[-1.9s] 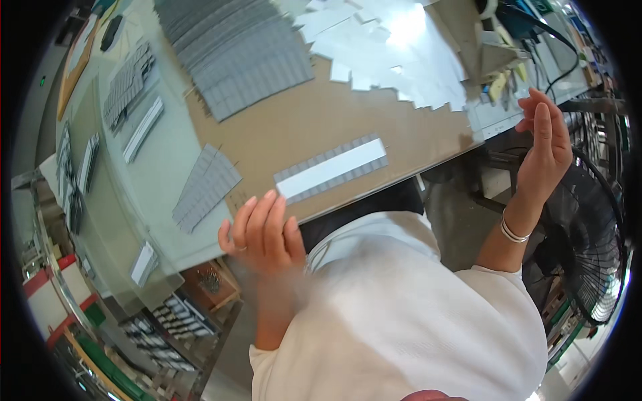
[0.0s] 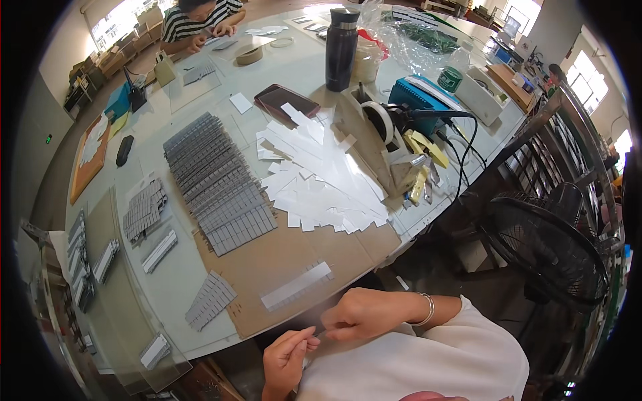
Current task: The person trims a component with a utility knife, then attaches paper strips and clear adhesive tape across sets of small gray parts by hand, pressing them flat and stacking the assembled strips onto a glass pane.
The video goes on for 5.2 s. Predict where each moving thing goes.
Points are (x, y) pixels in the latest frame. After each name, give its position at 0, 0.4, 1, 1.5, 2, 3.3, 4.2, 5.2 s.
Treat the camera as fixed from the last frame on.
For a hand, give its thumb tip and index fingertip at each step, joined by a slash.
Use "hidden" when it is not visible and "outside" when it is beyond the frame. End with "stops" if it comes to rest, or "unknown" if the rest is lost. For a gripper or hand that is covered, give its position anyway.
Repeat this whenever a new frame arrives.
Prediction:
piece of clear tape: (320, 334) (321, 339) (307, 324) (332, 318) (356, 297) (305, 282) (335, 308) (308, 283)
left hand: (305, 340)/(312, 329) (296, 339)/(292, 337) (272, 335)/(266, 336) (303, 347)/(293, 345) (334, 318)/(332, 318) (272, 303)/(267, 305) (312, 321)/(308, 323) (271, 305)/(269, 306)
right hand: (333, 335)/(347, 329) (330, 338)/(342, 329) (328, 303)/(319, 298) (350, 290)/(347, 282) (367, 290)/(370, 288) (333, 267)/(340, 263) (351, 311)/(353, 309) (336, 267)/(342, 264)

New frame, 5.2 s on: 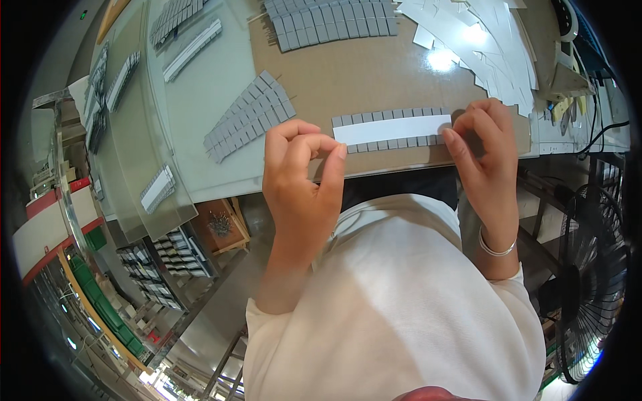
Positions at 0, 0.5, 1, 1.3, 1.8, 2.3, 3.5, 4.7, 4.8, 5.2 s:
gray segmented strip: (392, 131) (392, 131) (392, 131) (392, 131) (392, 131) (372, 165) (158, 195) stops
white paper strip: (392, 128) (392, 128) (392, 128) (392, 128) (392, 128) (370, 162) (154, 190) stops
piece of clear tape: (394, 137) (390, 139) (397, 141) (397, 141) (397, 141) (380, 164) hidden hidden hidden hidden
gray segmented strip: (255, 128) (255, 128) (255, 128) (255, 128) (255, 128) (255, 128) (262, 146) (370, 119) (365, 125) (374, 123)
white paper strip: hidden hidden hidden hidden hidden hidden hidden outside outside (534, 17)
left hand: (336, 151)/(332, 152) (337, 150)/(331, 151) (336, 157)/(326, 146) (400, 167)/(409, 134) (358, 184)/(362, 159) (350, 185)/(356, 173) (261, 164)/(243, 121) (342, 186)/(339, 163) (350, 188)/(350, 165) (375, 189)/(381, 153)
right hand: (449, 134)/(461, 135) (443, 137)/(456, 139) (470, 145)/(489, 147) (457, 176)/(460, 127) (447, 196)/(443, 144) (438, 206)/(421, 143) (326, 185)/(308, 138) (492, 38)/(493, 40) (489, 23)/(488, 26) (554, 71)/(547, 53)

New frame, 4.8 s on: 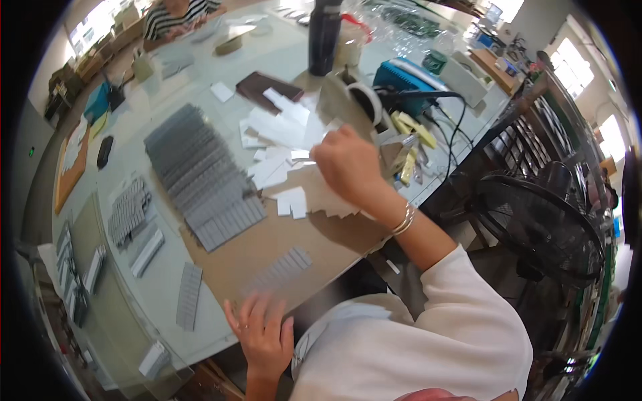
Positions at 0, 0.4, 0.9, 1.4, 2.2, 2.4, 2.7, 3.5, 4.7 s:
white paper strip: (313, 128) (342, 136) (341, 232) (339, 303) (336, 302) (338, 304) (332, 304) (305, 326) (323, 315)
left hand: (289, 316)/(282, 302) (307, 310)/(296, 286) (269, 311)/(254, 295) (312, 288)/(313, 280) (312, 289)/(310, 276) (314, 292)/(310, 277) (297, 307)/(297, 300) (279, 310)/(276, 299) (295, 298)/(295, 284)
right hand: (328, 154)/(329, 157) (376, 160)/(367, 150) unknown

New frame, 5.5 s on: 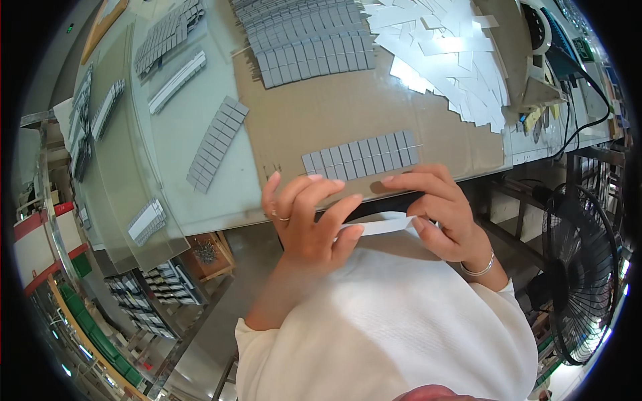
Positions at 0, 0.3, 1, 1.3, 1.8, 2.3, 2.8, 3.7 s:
white paper strip: (379, 227) (381, 219) (389, 230) (388, 229) (371, 161) (358, 160) (363, 159) (363, 159)
left hand: (355, 214)/(355, 203) (349, 228)/(342, 230) (373, 190)/(380, 175) (371, 191)/(380, 175) (315, 196)/(313, 195) (311, 196)/(314, 188) (307, 197)/(306, 178) (310, 201)/(299, 179)
right hand: (418, 221)/(420, 219) (422, 207)/(418, 202) (426, 216)/(425, 213) (424, 215)/(424, 212) (440, 145)/(430, 137) (414, 139)/(407, 136) (565, 125)/(557, 108) (548, 126)/(543, 133)

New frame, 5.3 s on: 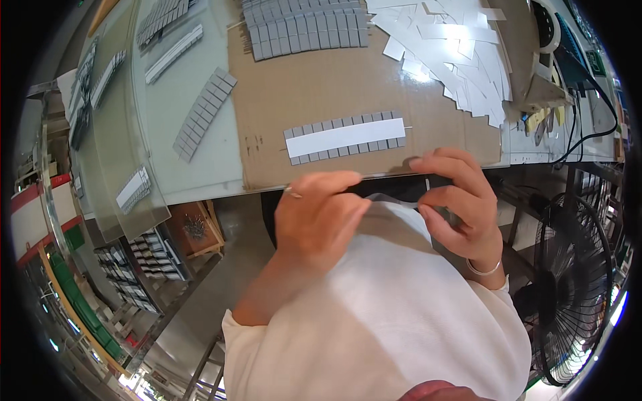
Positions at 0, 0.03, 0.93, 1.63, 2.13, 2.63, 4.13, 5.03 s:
piece of clear tape: (393, 198) (397, 202) (406, 192) (406, 193) (369, 192) (345, 196) (360, 188) (354, 156)
left hand: (359, 201)/(356, 203) (364, 202)/(362, 203) (375, 191)/(372, 191) (374, 188)/(371, 190) (328, 209)/(316, 212) (327, 193)/(323, 196) (319, 205)/(306, 207) (300, 168)/(290, 168)
right hand: (419, 207)/(427, 201) (421, 207)/(429, 202) (431, 202)/(436, 198) (428, 201)/(436, 199) (416, 181)/(420, 170) (367, 207)/(370, 203) (408, 174)/(408, 169) (410, 150)/(427, 153)

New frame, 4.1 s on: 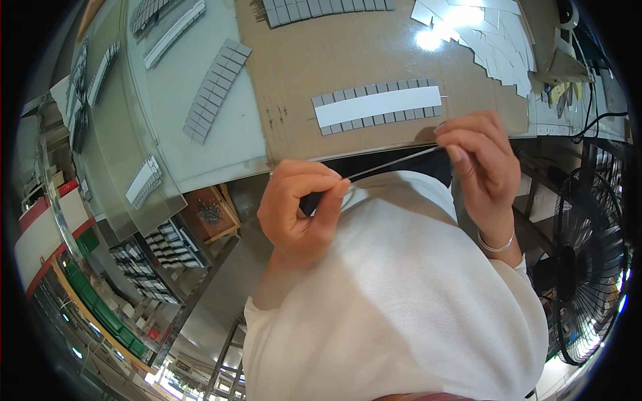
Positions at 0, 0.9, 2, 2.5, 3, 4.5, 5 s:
gray segmented strip: (377, 106) (377, 106) (377, 106) (377, 106) (362, 118) (135, 184) (135, 184)
white paper strip: (377, 104) (377, 104) (377, 104) (377, 104) (361, 115) (133, 181) (133, 181)
piece of clear tape: (395, 161) (387, 127) (383, 111) (383, 111) (368, 122) hidden hidden
gray segmented strip: (216, 89) (216, 89) (216, 89) (216, 89) (216, 89) (247, 90) (354, 88)
left hand: (351, 181)/(339, 185) (329, 143)/(319, 144) (318, 130)/(312, 125) (395, 146)/(402, 113) (323, 187)/(321, 176) (291, 150)/(272, 98) (321, 142)/(317, 111)
right hand: (443, 145)/(444, 141) (445, 121)/(462, 123) (447, 103)/(456, 107) (432, 163)/(430, 102) (435, 172)/(428, 105) (526, 62)/(526, 48) (516, 15)/(517, 10)

